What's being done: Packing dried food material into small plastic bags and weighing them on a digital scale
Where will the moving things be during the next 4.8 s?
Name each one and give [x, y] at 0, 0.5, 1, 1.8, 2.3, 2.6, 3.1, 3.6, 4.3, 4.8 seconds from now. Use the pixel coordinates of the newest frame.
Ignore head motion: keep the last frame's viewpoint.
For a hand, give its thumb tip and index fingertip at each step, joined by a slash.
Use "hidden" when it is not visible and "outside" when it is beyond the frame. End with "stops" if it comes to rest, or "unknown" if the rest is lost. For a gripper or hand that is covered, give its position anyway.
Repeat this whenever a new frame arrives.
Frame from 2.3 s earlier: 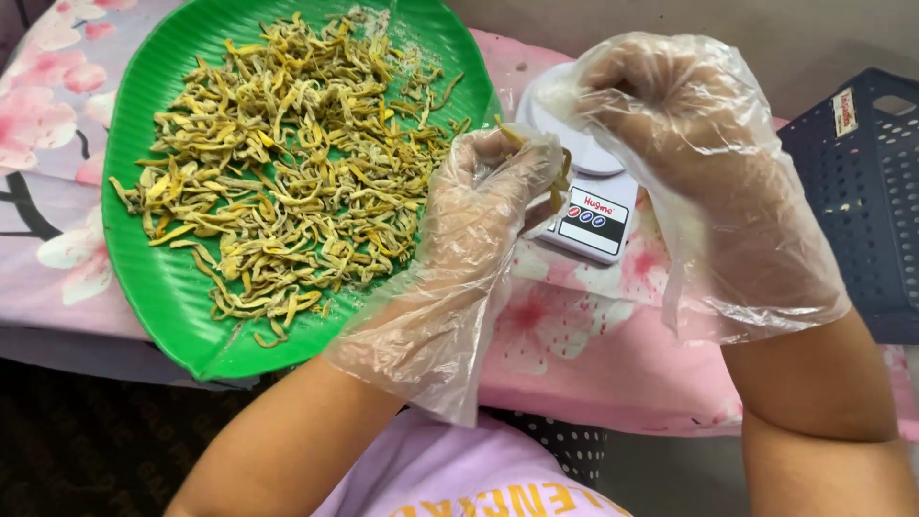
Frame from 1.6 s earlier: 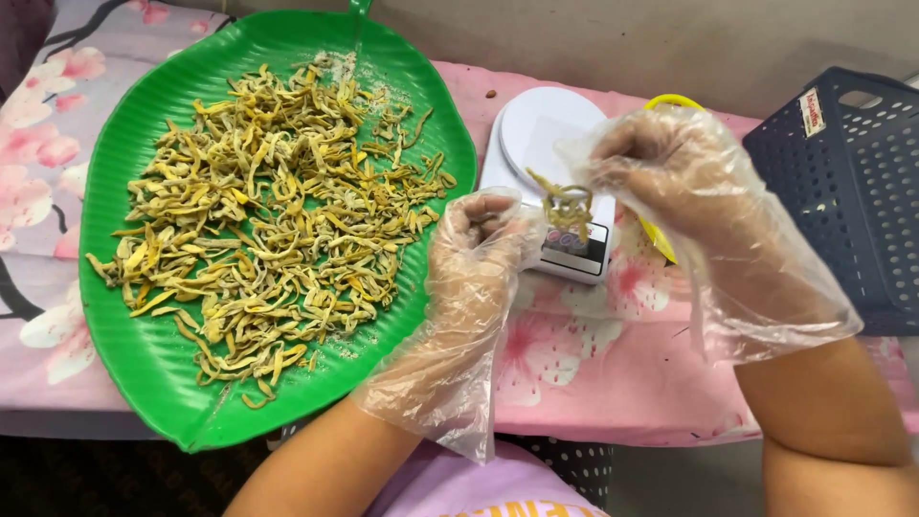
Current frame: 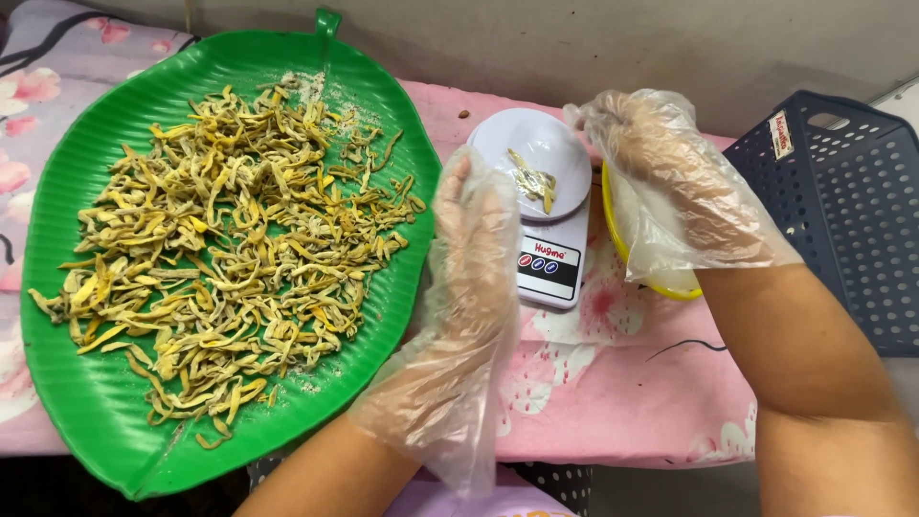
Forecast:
small clear plastic bag: [531, 178] [572, 155] [911, 133] [853, 149] [830, 155] [832, 154] hidden hidden hidden hidden
small clear plastic bag: hidden hidden hidden hidden hidden hidden hidden hidden [617, 183] [590, 241]
left hand: [496, 189]/[462, 161] [526, 199]/[480, 175] [510, 222]/[469, 182] [488, 215]/[461, 185] [483, 215]/[459, 187] [490, 215]/[468, 189] [538, 235]/[523, 197] [549, 256]/[534, 204] [559, 258]/[536, 214] [544, 259]/[475, 197]
right hand: [628, 140]/[601, 131] [614, 140]/[606, 127] outside [885, 130]/[894, 141] [846, 146]/[873, 149] [870, 141]/[913, 151] [757, 176]/[761, 164] [647, 276]/[668, 250] [684, 180]/[683, 188] [634, 236]/[632, 244]

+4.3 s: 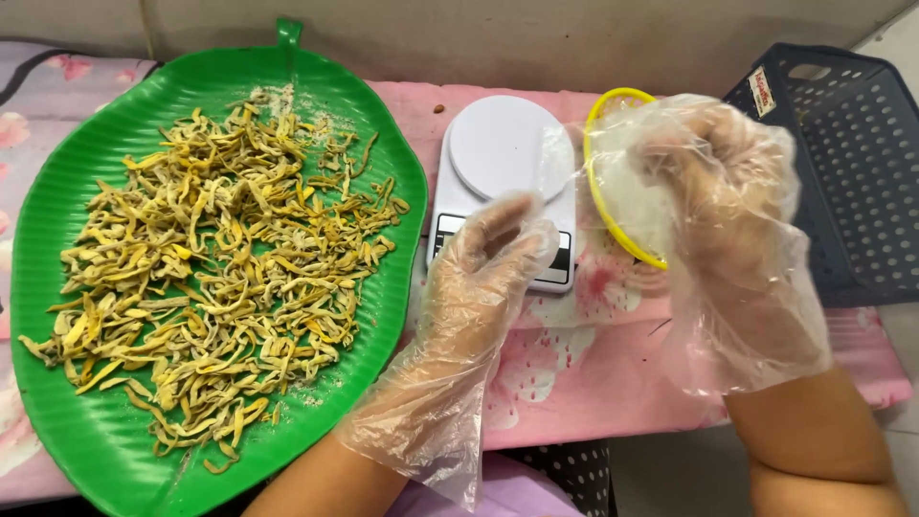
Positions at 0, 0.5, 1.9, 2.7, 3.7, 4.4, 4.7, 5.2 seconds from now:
small clear plastic bag: [589, 155] [568, 216] [568, 260] [377, 296] [261, 158] [273, 176] [287, 184] [296, 190]
bunch of dried yellow strips: hidden hidden hidden hidden [309, 126] [298, 107] [287, 146] [300, 163]
left hand: [539, 236]/[514, 196] [523, 239]/[450, 185] [556, 271]/[519, 205] [384, 368]/[332, 218] [225, 166]/[221, 129] [233, 190]/[248, 148] [263, 190]/[265, 146] [272, 197]/[276, 150]
right hand: [653, 145]/[653, 152] [609, 206]/[609, 214] [623, 219]/[595, 261] [409, 254]/[467, 265] [345, 118]/[340, 111] [335, 96]/[330, 97] [319, 143]/[309, 134] [333, 162]/[334, 157]

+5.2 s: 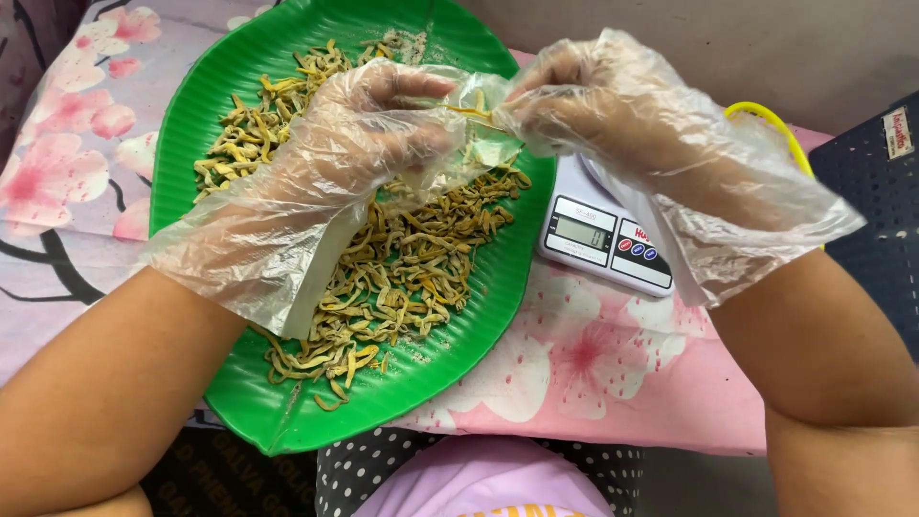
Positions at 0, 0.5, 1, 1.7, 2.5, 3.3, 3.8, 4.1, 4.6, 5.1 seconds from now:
small clear plastic bag: [467, 141] [466, 132] [474, 151] [474, 153] [479, 148] [448, 122] [462, 147] [461, 154] [454, 142] [449, 128]
bunch of dried yellow strips: [477, 113] [491, 110] [502, 109] [503, 92] [507, 86] [474, 112] [500, 133] [493, 148] [485, 148] [482, 133]
left hand: [450, 143]/[451, 96] [443, 133]/[442, 86] [458, 150]/[460, 107] [459, 148]/[459, 102] [454, 139]/[453, 86] [420, 80]/[402, 88] [433, 100]/[418, 107] [448, 124]/[435, 127] [429, 92]/[412, 100] [424, 74]/[410, 83]
right hand: [516, 119]/[508, 114] [527, 128]/[527, 135] [531, 115]/[537, 94] [531, 65]/[574, 73] [545, 64]/[602, 91] [509, 125]/[501, 131] [556, 146]/[534, 159] [541, 146]/[559, 168] [553, 146]/[509, 111] [511, 151]/[510, 93]

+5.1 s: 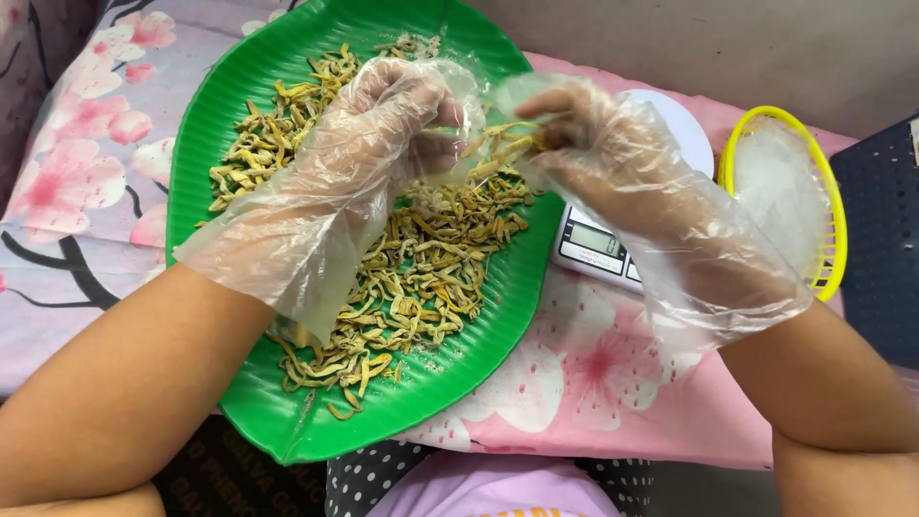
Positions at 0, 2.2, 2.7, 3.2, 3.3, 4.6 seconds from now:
small clear plastic bag: [462, 141] [458, 166] [472, 136] [424, 74] [427, 71] [447, 86]
bunch of dried yellow strips: [495, 146] [467, 176] [454, 134] [440, 91] [444, 91] [463, 117]
left hand: [437, 87]/[423, 96] [452, 107]/[432, 108] [487, 178]/[470, 136] [440, 113]/[416, 106] [433, 116]/[407, 103] [447, 114]/[427, 90]
right hand: [524, 165]/[524, 106] [485, 189]/[459, 152] [497, 170]/[441, 143] [509, 141]/[500, 130] [500, 167]/[490, 148] [499, 62]/[481, 71]

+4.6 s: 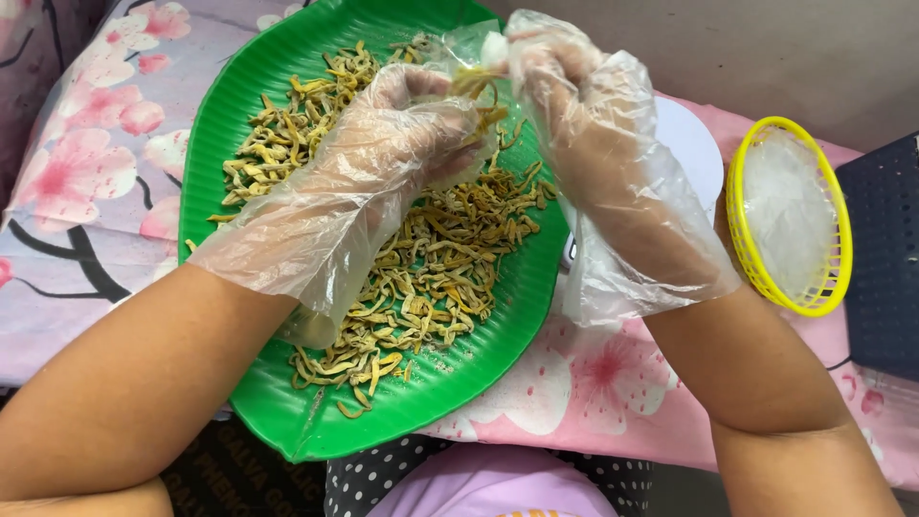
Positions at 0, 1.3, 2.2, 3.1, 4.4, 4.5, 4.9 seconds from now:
small clear plastic bag: [471, 86] [467, 82] [476, 90] [494, 125] [737, 174] [725, 174] [713, 179]
bunch of dried yellow strips: [485, 118] [462, 107] [464, 114] [483, 146] [731, 185] [721, 182] [715, 178]
curled dried yellow strip: hidden hidden [545, 63] [538, 84] hidden hidden hidden
left hand: [470, 115]/[449, 90] [444, 78]/[430, 79] [409, 54]/[444, 78] [451, 84]/[478, 110] [656, 283]/[636, 281] [657, 292]/[644, 292] [642, 215]/[633, 236]
right hand: [529, 63]/[509, 72] [500, 120]/[526, 77] [592, 89]/[570, 80] [580, 97]/[577, 97] [769, 159]/[807, 118] [757, 157]/[794, 119] [770, 114]/[792, 87]

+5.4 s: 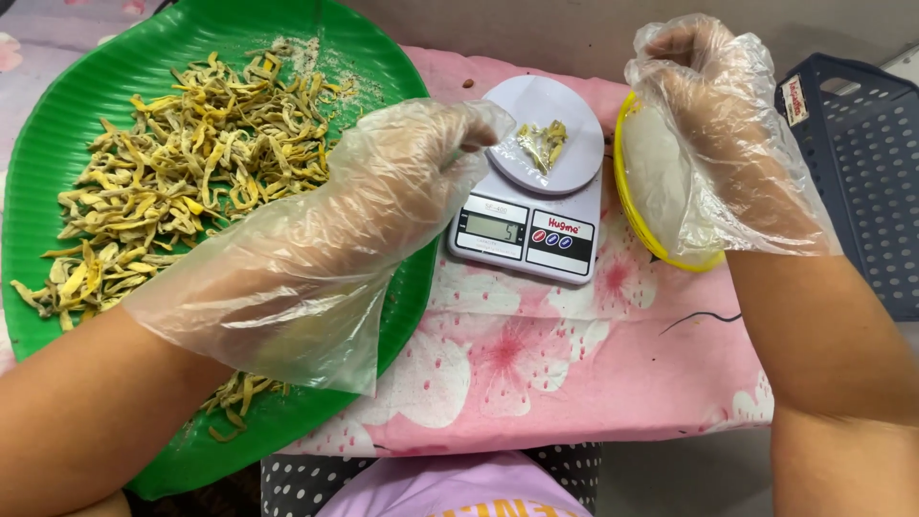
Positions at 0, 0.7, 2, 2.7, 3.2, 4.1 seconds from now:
small clear plastic bag: [540, 145] [543, 139] [903, 126] [833, 121] stops
bunch of dried yellow strips: [541, 145] [543, 145] [898, 128] [845, 128] [822, 127] [825, 122]
left hand: [473, 164]/[496, 135] [504, 194]/[497, 163] [755, 241]/[749, 236] [719, 263]/[714, 273] [695, 263]/[694, 270] [691, 252]/[684, 263]
right hand: [645, 75]/[650, 51] [557, 87]/[567, 98] outside [830, 99]/[836, 105] [822, 89]/[837, 100] [835, 78]/[890, 84]

